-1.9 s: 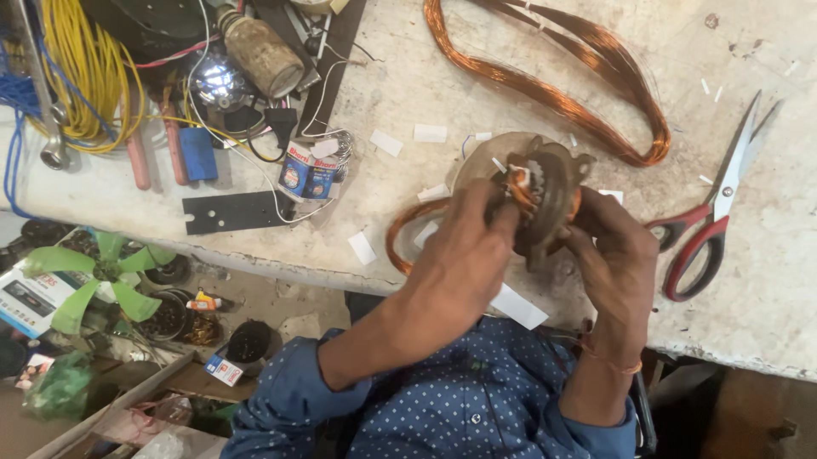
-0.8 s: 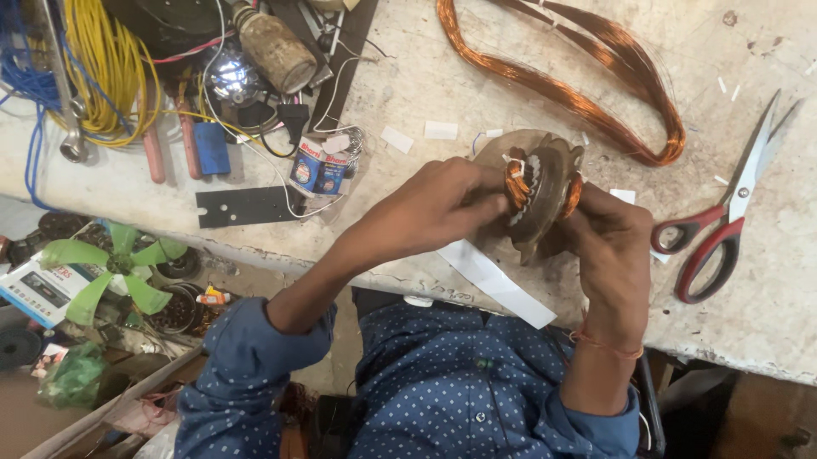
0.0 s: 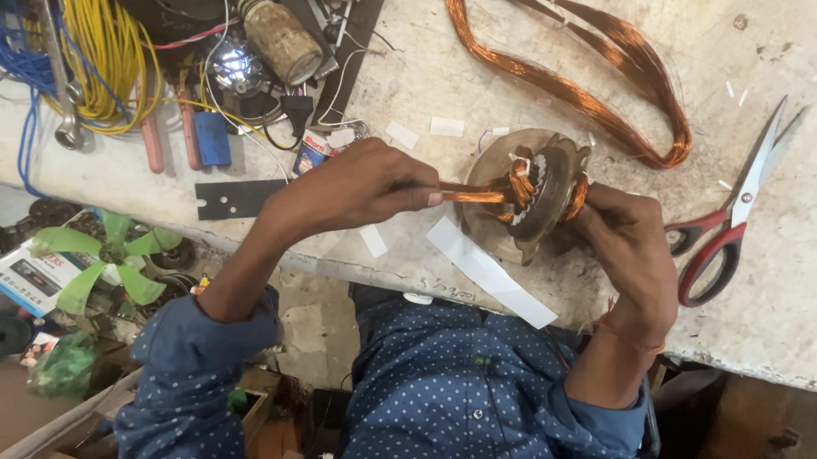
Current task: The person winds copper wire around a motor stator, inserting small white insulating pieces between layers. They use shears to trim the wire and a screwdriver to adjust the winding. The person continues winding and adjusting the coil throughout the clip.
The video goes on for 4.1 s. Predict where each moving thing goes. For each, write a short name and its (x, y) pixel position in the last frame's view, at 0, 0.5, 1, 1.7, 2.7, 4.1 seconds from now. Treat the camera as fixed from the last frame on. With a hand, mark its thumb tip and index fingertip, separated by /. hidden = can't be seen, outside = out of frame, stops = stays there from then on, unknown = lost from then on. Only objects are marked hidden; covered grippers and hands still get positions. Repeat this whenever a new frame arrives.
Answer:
motor stator: (544, 194) (488, 262) (390, 355) (403, 410) outside (368, 411)
small copper wire coil: (466, 194) (398, 263) (254, 352) (266, 362) (138, 418) (242, 348)
left hand: (437, 201)/(424, 204) (365, 268)/(357, 265) (353, 383)/(359, 353) outside/(378, 427) outside (306, 436)/(304, 419)
right hand: (572, 205)/(554, 200) (510, 272)/(506, 276) (411, 372)/(407, 353) (401, 446)/(405, 438) outside (393, 408)/(389, 388)

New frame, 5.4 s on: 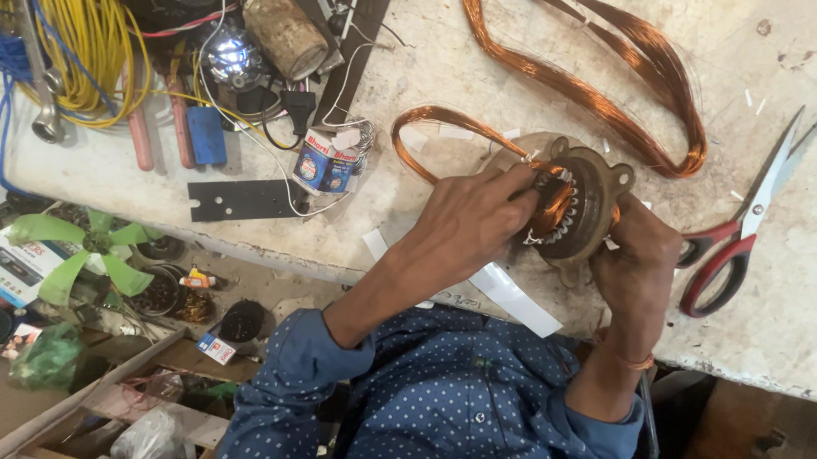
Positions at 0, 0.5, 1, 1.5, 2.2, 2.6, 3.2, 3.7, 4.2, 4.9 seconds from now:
motor stator: (574, 208) (566, 219) (556, 228) (539, 236) (572, 227) (577, 231) (567, 236) (561, 223) (549, 222) (575, 206)
small copper wire coil: (447, 138) (440, 150) (426, 160) (408, 173) (453, 169) (461, 176) (452, 183) (447, 168) (435, 165) (479, 140)
left hand: (511, 229)/(522, 198) (497, 247)/(507, 223) (490, 252)/(497, 231) (463, 269)/(477, 238) (520, 231)/(530, 216) (536, 244)/(550, 227) (521, 255)/(528, 239) (522, 238)/(520, 215) (495, 243)/(507, 221) (532, 216)/(552, 195)
right hand: (585, 221)/(591, 205) (592, 250)/(585, 231) (560, 247)/(565, 230) (533, 253)/(545, 223) (578, 253)/(582, 219) (586, 252)/(597, 218) (575, 257)/(586, 222) (573, 250)/(576, 215) (555, 246)/(559, 213) (616, 233)/(616, 209)

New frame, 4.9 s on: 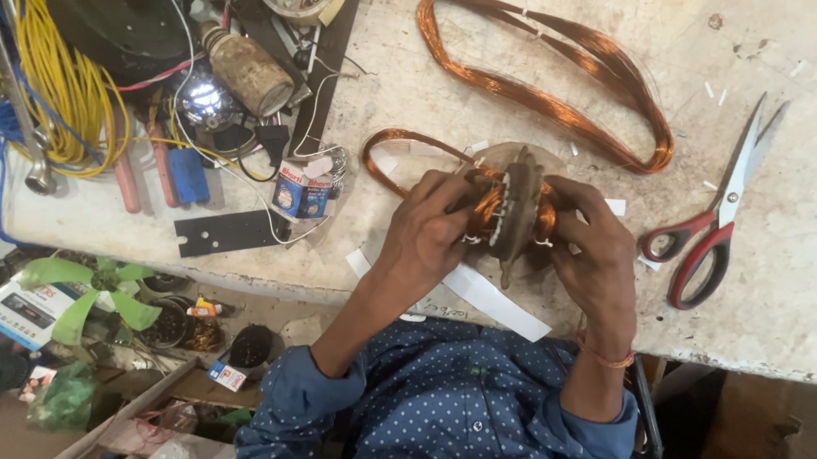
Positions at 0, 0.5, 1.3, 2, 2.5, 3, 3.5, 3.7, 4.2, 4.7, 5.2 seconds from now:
motor stator: (514, 213) (545, 214) (603, 218) (605, 231) (621, 250) stops
small copper wire coil: (415, 159) (434, 160) (467, 178) (476, 184) (494, 221) stops
red-handled scissors: (719, 217) (719, 217) (719, 217) (719, 217) (752, 226) (787, 234) (815, 246) (811, 253) (791, 255) stops
small white insulating paper piece: (648, 261) (648, 261) (648, 261) hidden hidden (799, 303) (769, 327) (756, 339) (716, 372) (668, 336) (651, 329)
left hand: (465, 229)/(478, 209) (514, 245)/(514, 217) (548, 243)/(559, 236) (562, 272)/(585, 250) (627, 287)/(647, 266) (756, 369)/(788, 328) (731, 357)/(735, 338) (715, 366)/(720, 351) (719, 377)/(714, 352) (665, 349)/(689, 323) (648, 336)/(652, 319)
right hand: (550, 237)/(543, 216) (573, 232)/(569, 216) (611, 226)/(636, 175) (642, 260)/(654, 212) (751, 272)/(810, 261) outside outside outside (702, 373)/(734, 352) (678, 325)/(695, 320) (665, 316)/(688, 312)

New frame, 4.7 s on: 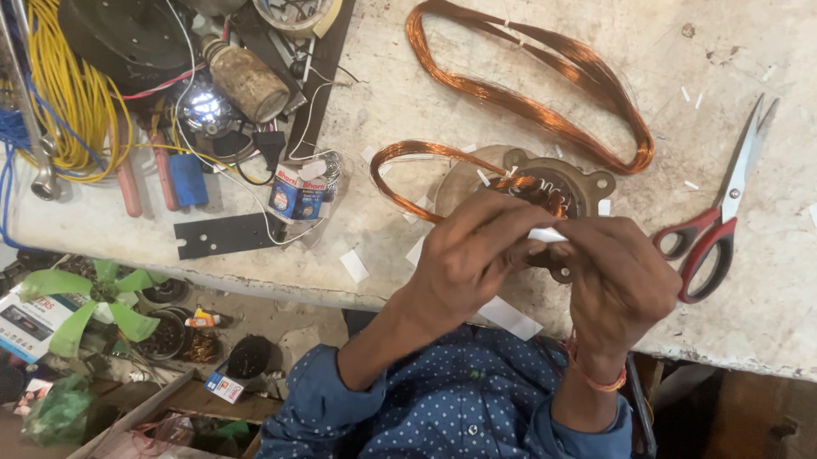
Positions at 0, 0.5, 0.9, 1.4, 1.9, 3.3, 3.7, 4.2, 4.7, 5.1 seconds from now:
motor stator: (549, 201) (549, 201) (542, 214) (544, 208) (544, 202) (556, 199) (532, 210) (534, 213) (544, 218) (510, 222)
small copper wire coil: (430, 177) (430, 177) (430, 177) (430, 177) (430, 177) (430, 177) (430, 177) (430, 177) (414, 202) (398, 205)
small white insulating paper piece: (548, 235) (540, 235) hidden hidden hidden hidden (497, 225) hidden hidden hidden
left hand: (539, 240)/(548, 209) (532, 236)/(530, 218) (477, 230)/(489, 210) (483, 232)/(490, 204) (489, 221)/(498, 201) (507, 228)/(512, 212) (473, 247)/(483, 230) (471, 254)/(487, 230) (515, 200)/(520, 168) (483, 204)/(495, 177)
right hand: (563, 230)/(569, 219) (556, 228)/(568, 218) (585, 202)/(603, 170) (571, 197)/(600, 159) (568, 186)/(591, 157) (585, 185)/(604, 158) (549, 202)/(569, 174) (556, 210)/(576, 183) (596, 227)/(598, 181) (559, 224)/(563, 191)

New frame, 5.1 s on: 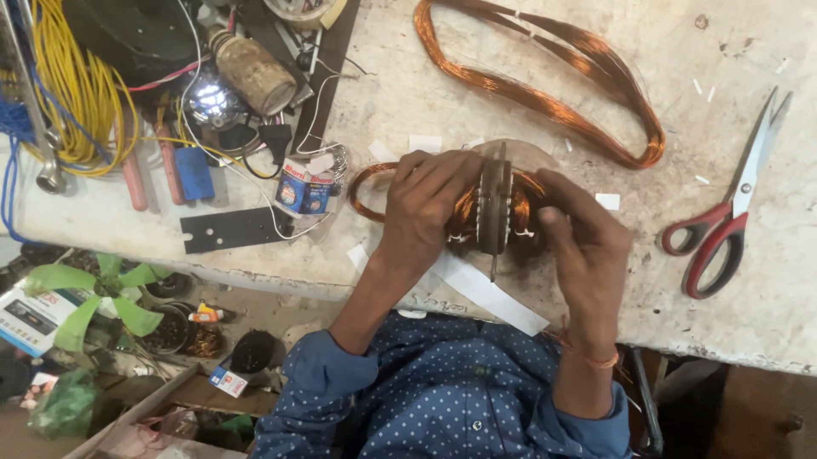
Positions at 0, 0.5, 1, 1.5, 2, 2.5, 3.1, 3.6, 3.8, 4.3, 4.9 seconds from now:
motor stator: (495, 207) (516, 203) (512, 197) (514, 193) (523, 199) (505, 210) (525, 217) (538, 231) (528, 228) (509, 225) (501, 227)
small copper wire coil: (379, 190) (390, 185) (385, 180) (389, 176) (394, 180) (384, 193) (392, 195) (393, 212) (419, 212) (409, 219) (406, 217)
left hand: (462, 185)/(474, 155) (481, 183)/(494, 151) (479, 181)/(487, 142) (478, 178)/(491, 140) (488, 187)/(499, 148) (462, 191)/(484, 157) (498, 221)/(497, 171) (497, 254)/(498, 217) (455, 280)/(437, 236) (413, 275)/(386, 255) (407, 277)/(379, 254)
right hand: (546, 208)/(550, 172) (558, 199)/(552, 154) (558, 204)/(534, 150) (550, 178)/(546, 159) (559, 188)/(552, 161) (551, 204)/(544, 181) (560, 201)/(555, 182) (577, 199)/(582, 173) (612, 209)/(630, 179) (546, 210)/(548, 182) (517, 217)/(509, 179)

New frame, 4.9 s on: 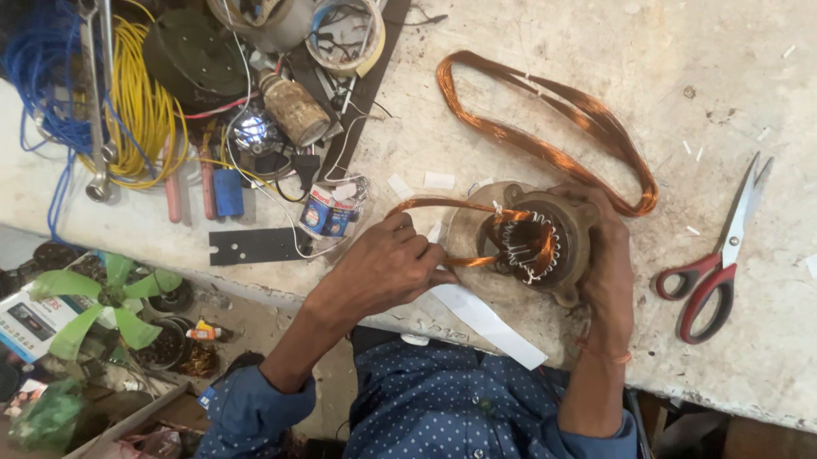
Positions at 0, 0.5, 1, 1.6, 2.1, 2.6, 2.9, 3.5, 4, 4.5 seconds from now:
motor stator: (539, 240) (522, 251) (520, 252) (514, 243) (517, 236) (520, 240) (521, 233) (524, 220) (532, 220) (530, 230)
small copper wire coil: (447, 229) (436, 241) (428, 238) (391, 208) (427, 220) (451, 230) (434, 216) (426, 203) stops
left hand: (450, 281)/(424, 259) (417, 287)/(384, 274) (418, 286)/(386, 267) (492, 225)/(481, 189) (490, 238)/(464, 202) (484, 215)/(453, 195) (486, 221)/(477, 182) (467, 242)/(490, 219) (458, 248)/(498, 223) (459, 252)/(499, 217)
right hand: (553, 231)/(546, 198) (516, 245)/(533, 202) (521, 232)/(528, 208) (541, 201)/(524, 191) (543, 199)/(529, 187) (530, 206)/(529, 197) (547, 192)/(528, 188) (525, 206)/(534, 171) (528, 200)/(531, 177) (526, 225)/(540, 186)

